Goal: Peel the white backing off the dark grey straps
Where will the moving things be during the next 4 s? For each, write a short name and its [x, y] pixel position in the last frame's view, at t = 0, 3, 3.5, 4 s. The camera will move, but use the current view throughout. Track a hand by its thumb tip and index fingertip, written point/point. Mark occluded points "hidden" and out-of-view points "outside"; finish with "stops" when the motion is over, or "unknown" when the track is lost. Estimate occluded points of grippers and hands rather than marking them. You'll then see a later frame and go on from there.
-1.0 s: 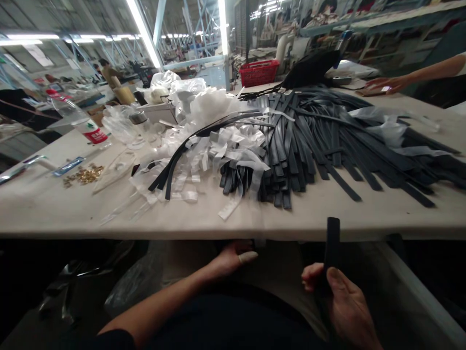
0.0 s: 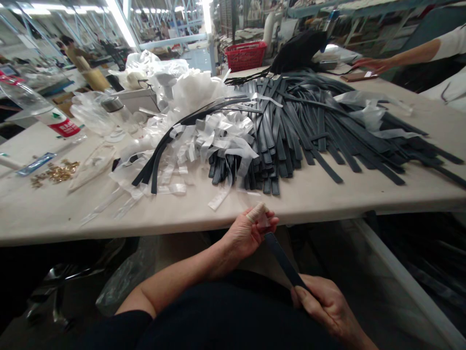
dark grey strap: [285, 264] [246, 244] [248, 237] [248, 225]
translucent white plastic strip: [261, 216] [224, 208] [227, 209] [231, 205]
left hand: [265, 202]/[265, 210] [269, 297]/[285, 273] [250, 237]/[260, 231] [245, 223]/[254, 225]

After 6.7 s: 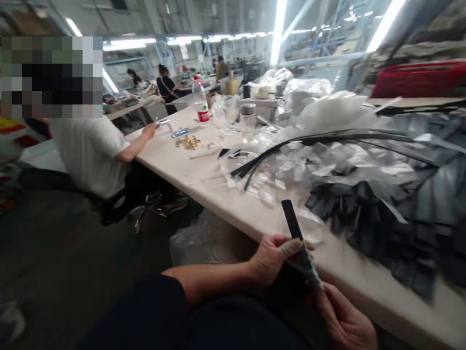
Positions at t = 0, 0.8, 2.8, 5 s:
dark grey strap: [303, 251] [314, 263] hidden hidden
translucent white plastic strip: [310, 270] [322, 280] hidden hidden
left hand: [301, 238]/[311, 245] [322, 250]/[319, 253] unknown

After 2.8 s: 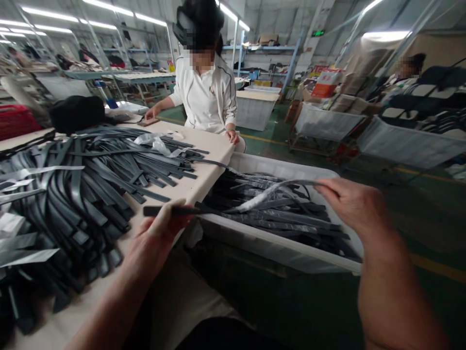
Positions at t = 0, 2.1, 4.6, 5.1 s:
dark grey strap: hidden hidden [162, 271] [131, 279]
left hand: [169, 205]/[177, 204] outside [178, 313]/[184, 308] outside
right hand: [312, 185]/[310, 182] [169, 199]/[159, 194] [145, 303]/[151, 305] [126, 305]/[136, 308]

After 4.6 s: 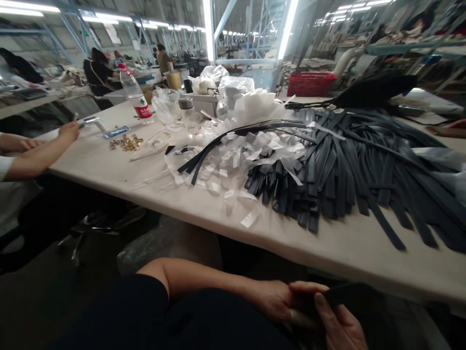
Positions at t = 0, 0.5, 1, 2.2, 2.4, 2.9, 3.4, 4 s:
dark grey strap: [341, 295] [319, 260] [274, 235] [281, 212] [280, 210] [274, 209] [272, 216] [310, 237]
translucent white plastic strip: [250, 218] [247, 207] [249, 246] [258, 228] [260, 235] [258, 233] [269, 245] [260, 218]
left hand: [315, 332]/[313, 334] [251, 238]/[252, 232] [247, 278]/[254, 276] [272, 261]/[268, 262] [271, 260]/[267, 257] [272, 261]/[263, 252] [280, 273]/[277, 270] [271, 227]/[267, 234]
right hand: [316, 291]/[306, 289] [305, 268]/[295, 271] [263, 241]/[255, 256] [261, 222]/[263, 229] [259, 222]/[261, 228] [260, 220]/[262, 232] [268, 220]/[278, 236] [287, 244]/[280, 267]

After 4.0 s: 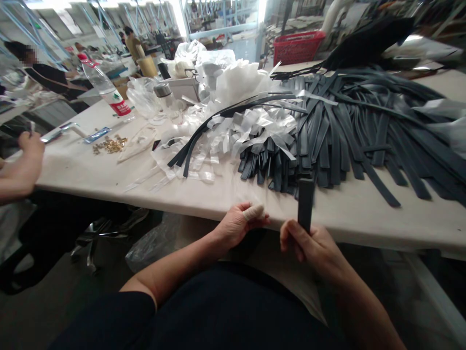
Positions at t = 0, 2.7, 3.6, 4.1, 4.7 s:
dark grey strap: [305, 209] [279, 257] [287, 253] [269, 232] [263, 223]
translucent white plastic strip: [255, 199] [255, 214] [271, 215] [261, 219] [271, 237]
left hand: [266, 206]/[263, 213] [315, 341]/[321, 320] [303, 268]/[305, 262] [260, 208]/[268, 211] [260, 209]/[268, 214]

